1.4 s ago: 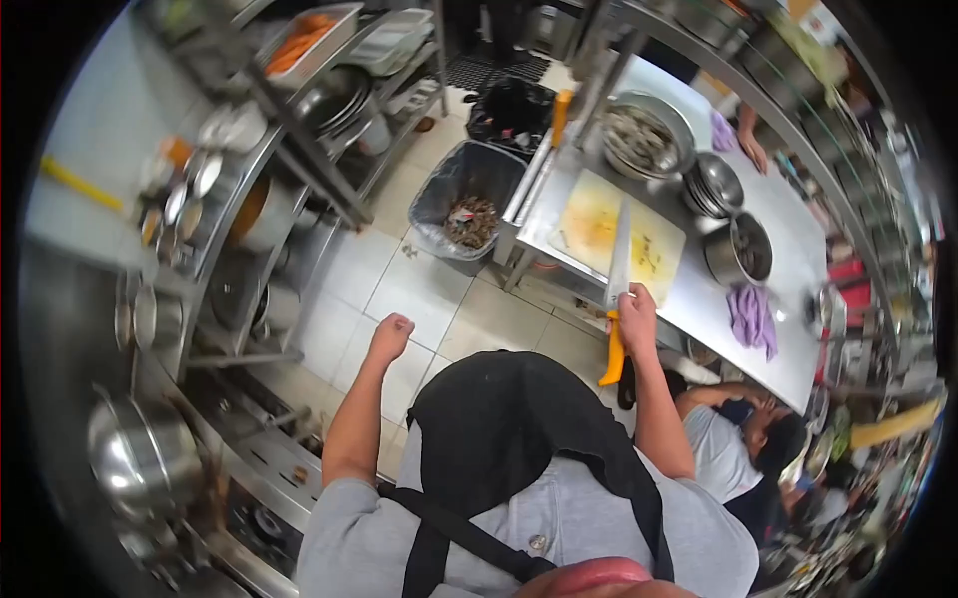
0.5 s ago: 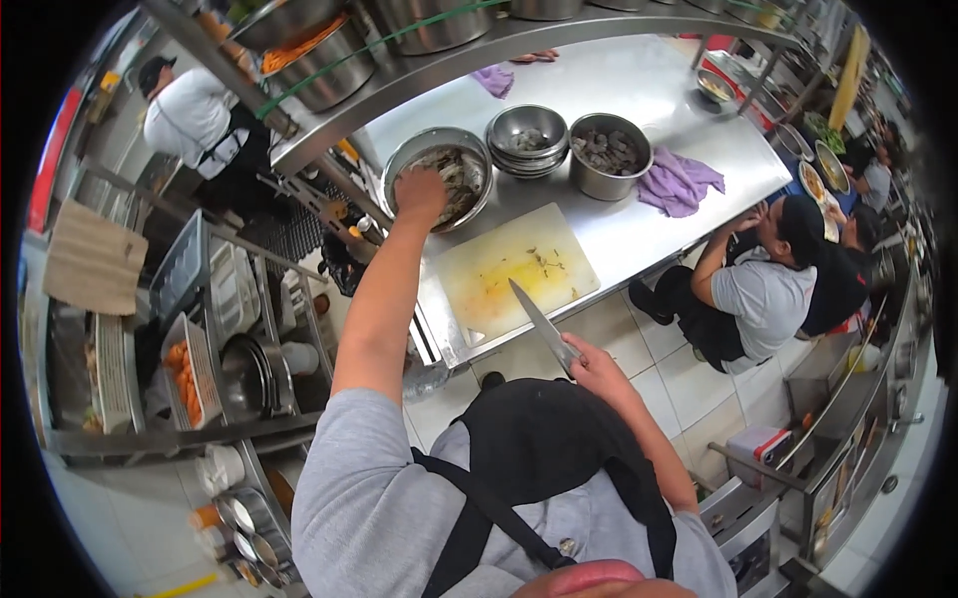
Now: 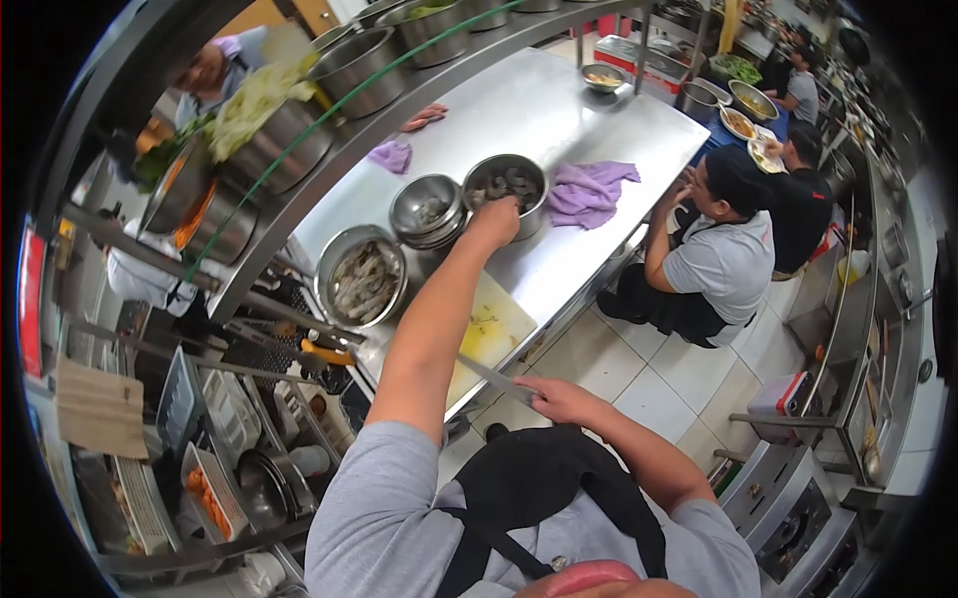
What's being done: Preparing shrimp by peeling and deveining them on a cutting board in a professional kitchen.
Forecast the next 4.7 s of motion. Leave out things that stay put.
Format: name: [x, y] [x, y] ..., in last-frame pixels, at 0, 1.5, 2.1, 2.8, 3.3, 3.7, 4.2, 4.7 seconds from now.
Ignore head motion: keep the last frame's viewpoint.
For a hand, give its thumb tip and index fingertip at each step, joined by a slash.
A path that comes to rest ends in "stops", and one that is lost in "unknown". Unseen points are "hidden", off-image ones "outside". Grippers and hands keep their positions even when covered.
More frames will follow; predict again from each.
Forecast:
chef's knife with orange handle: [519, 392] [528, 385] [493, 369] [513, 388] [528, 396] [550, 394] [545, 392] [522, 386]
left hand: [508, 210]/[511, 207] [436, 355]/[432, 354] [444, 348]/[439, 349] [444, 348]/[438, 351] [439, 347]/[430, 346] [425, 349]/[420, 340] [430, 340]/[421, 331] [440, 346]/[435, 349]
right hand: [531, 400]/[511, 376] [537, 389]/[519, 366] [493, 371]/[481, 347] [513, 389]/[499, 366] [530, 395]/[511, 374] [554, 395]/[533, 375] [547, 395]/[530, 373] [525, 386]/[505, 363]

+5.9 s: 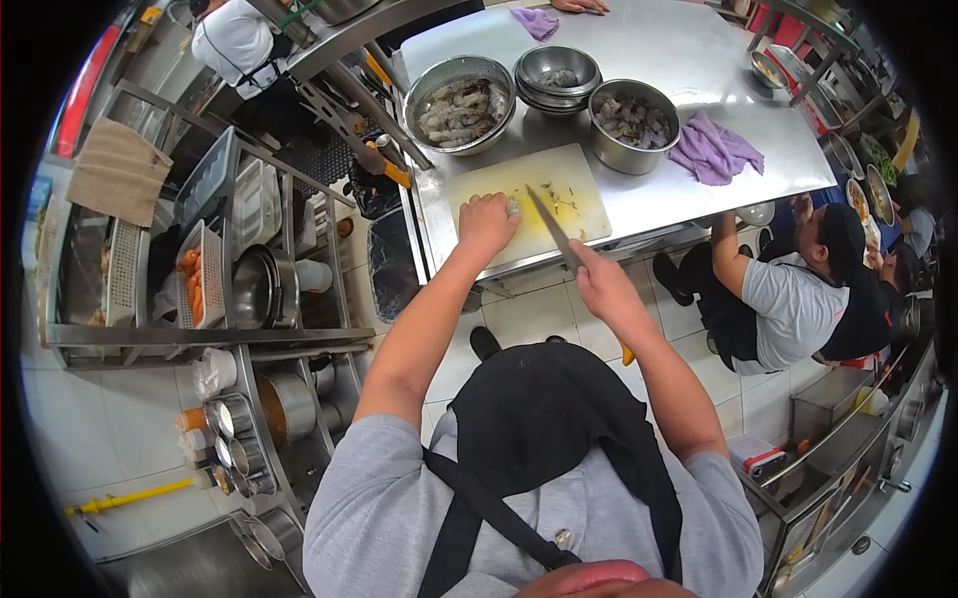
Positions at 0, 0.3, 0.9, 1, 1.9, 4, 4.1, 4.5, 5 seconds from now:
chef's knife with orange handle: [576, 265] [597, 260] [605, 257] [607, 274] [562, 266] [563, 292] [556, 283] [538, 258] [526, 257]
raw shrimp with tail: [513, 208] [512, 209] [516, 230] [518, 230] [522, 222] [519, 225] [517, 223] [515, 224] [509, 224]
left hand: [511, 217]/[496, 211] [501, 224]/[507, 217] [518, 267]/[510, 244] [519, 269]/[512, 248] [514, 232]/[513, 223] [506, 244]/[506, 232] [506, 244]/[506, 232] [502, 246]/[503, 233] [500, 249]/[500, 238]
right hand: [581, 270]/[574, 242] [604, 271]/[600, 245] [608, 258]/[607, 271] [608, 272]/[607, 284] [573, 292]/[564, 254] [566, 302]/[555, 268] [563, 299]/[553, 265] [548, 274]/[538, 242] [537, 280]/[527, 247]

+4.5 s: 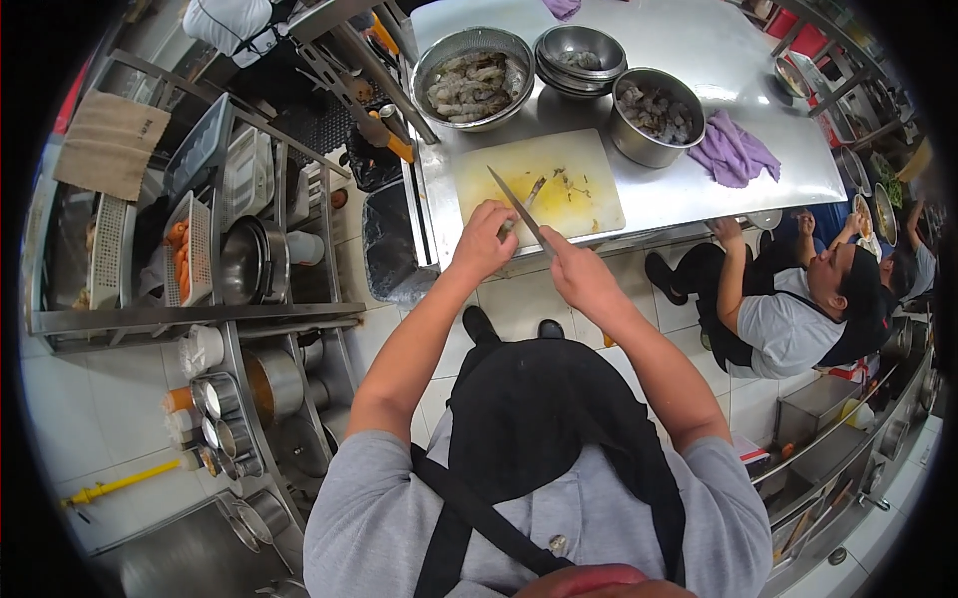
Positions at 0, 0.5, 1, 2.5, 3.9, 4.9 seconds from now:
chef's knife with orange handle: [545, 245] [532, 243] [553, 267] [610, 256] [592, 258] [539, 253]
left hand: [507, 230]/[509, 217] [504, 233]/[506, 221] [499, 231]/[497, 218] [618, 114]/[622, 101] [496, 187]/[485, 188] [489, 201]/[486, 199]
right hand: [554, 263]/[546, 228] [543, 268]/[534, 233] [562, 287]/[550, 252] [613, 267]/[616, 238] [602, 269]/[597, 238] [544, 258]/[536, 227]

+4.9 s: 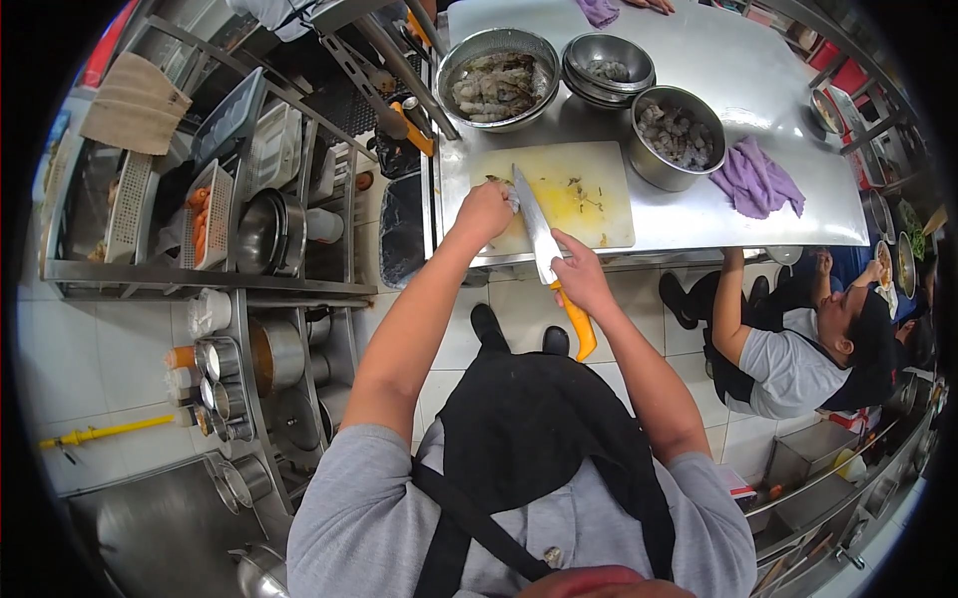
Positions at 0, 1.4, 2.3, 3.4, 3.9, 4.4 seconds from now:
chef's knife with orange handle: [548, 260] [583, 308] [586, 303] [589, 295] [593, 286] [599, 290]
raw shrimp with tail: [510, 196] [515, 206] [525, 202] [527, 213] stops
left hand: [505, 203]/[502, 200] [502, 212]/[509, 200] [526, 209]/[521, 195] [524, 221]/[524, 203] stops
right hand: [551, 266]/[548, 234] [587, 316]/[582, 285] [590, 310]/[588, 275] [593, 298]/[587, 265] [597, 295]/[594, 262] [602, 300]/[601, 267]

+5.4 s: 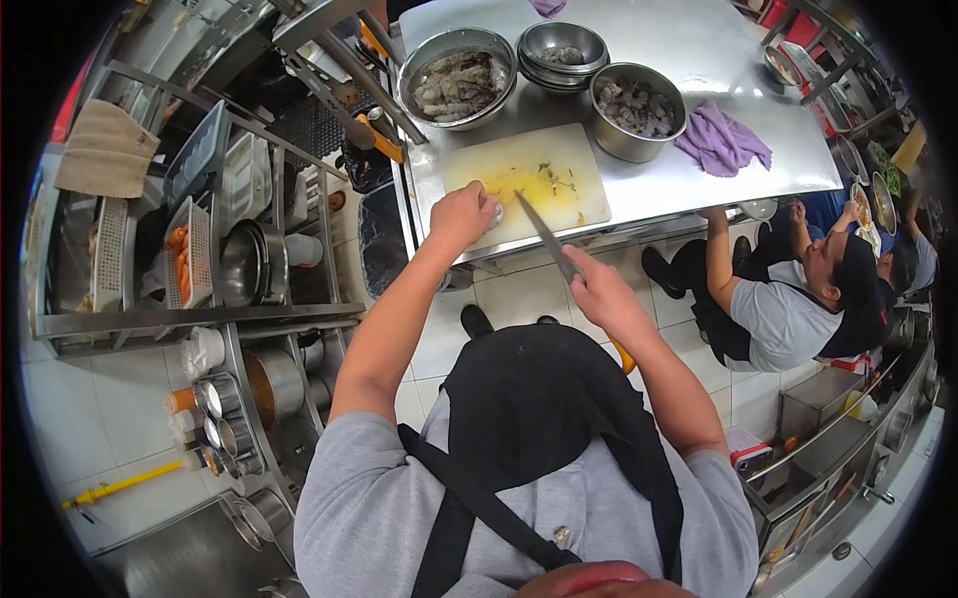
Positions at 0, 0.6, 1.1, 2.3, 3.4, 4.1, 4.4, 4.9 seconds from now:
chef's knife with orange handle: [572, 274] [596, 264] [591, 258] [599, 279] [570, 269] [555, 258] [539, 238] [561, 270]
raw shrimp with tail: [495, 215] [492, 220] [485, 225] [509, 205] [525, 204] stops
left hand: [495, 199]/[478, 200] [484, 209]/[482, 198] [467, 217]/[468, 205] [496, 216]/[486, 215] [517, 217]/[516, 209] [510, 221]/[510, 210] stops
right hand: [576, 279]/[566, 247] [601, 271]/[594, 241] [599, 269]/[590, 236] [602, 284]/[602, 268] [574, 285]/[576, 265] [561, 270]/[565, 259] [544, 251]/[549, 241] [563, 280]/[565, 266]

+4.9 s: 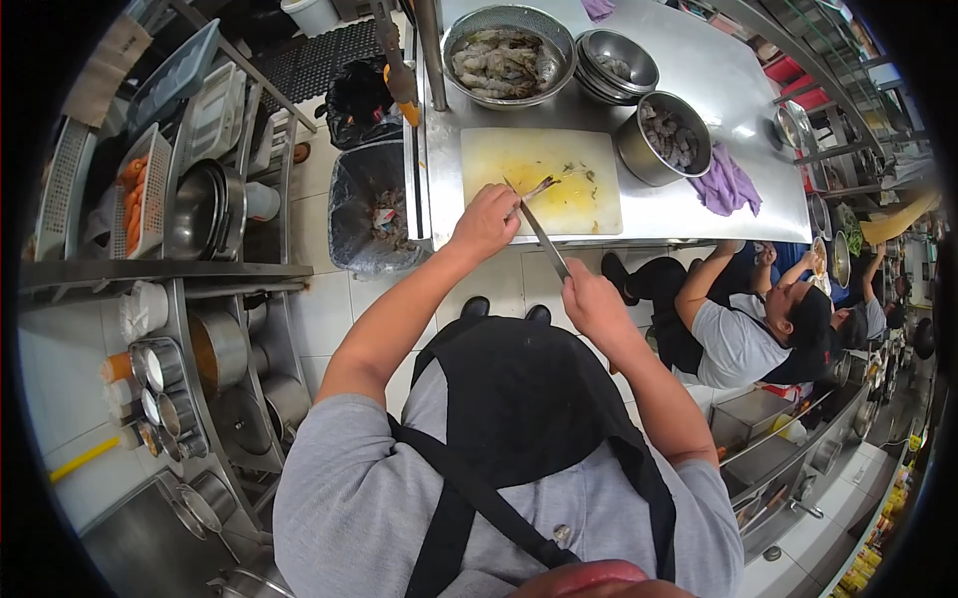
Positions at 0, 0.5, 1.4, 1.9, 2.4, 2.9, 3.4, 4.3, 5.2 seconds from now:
chef's knife with orange handle: [561, 271] [541, 240] [552, 272] [527, 241] [518, 239] [611, 243] [614, 268] stops
raw shrimp with tail: [528, 194] [520, 199] [516, 200] [518, 201] [514, 202] [529, 168] [646, 117] [644, 70] hidden
left hand: [510, 214]/[512, 202] [505, 219]/[508, 207] [496, 223]/[501, 209] [494, 225]/[498, 213] [490, 224]/[494, 214] [511, 175]/[509, 163] [631, 123]/[627, 109] [642, 61]/[640, 72] [651, 113]/[645, 115]
right hand: [563, 281]/[565, 267] [546, 251]/[548, 238] [557, 282]/[554, 265] [533, 253]/[535, 240] [525, 251]/[527, 244] [609, 253]/[608, 239] [615, 285]/[613, 274] [614, 283]/[612, 270] [607, 283]/[605, 275]

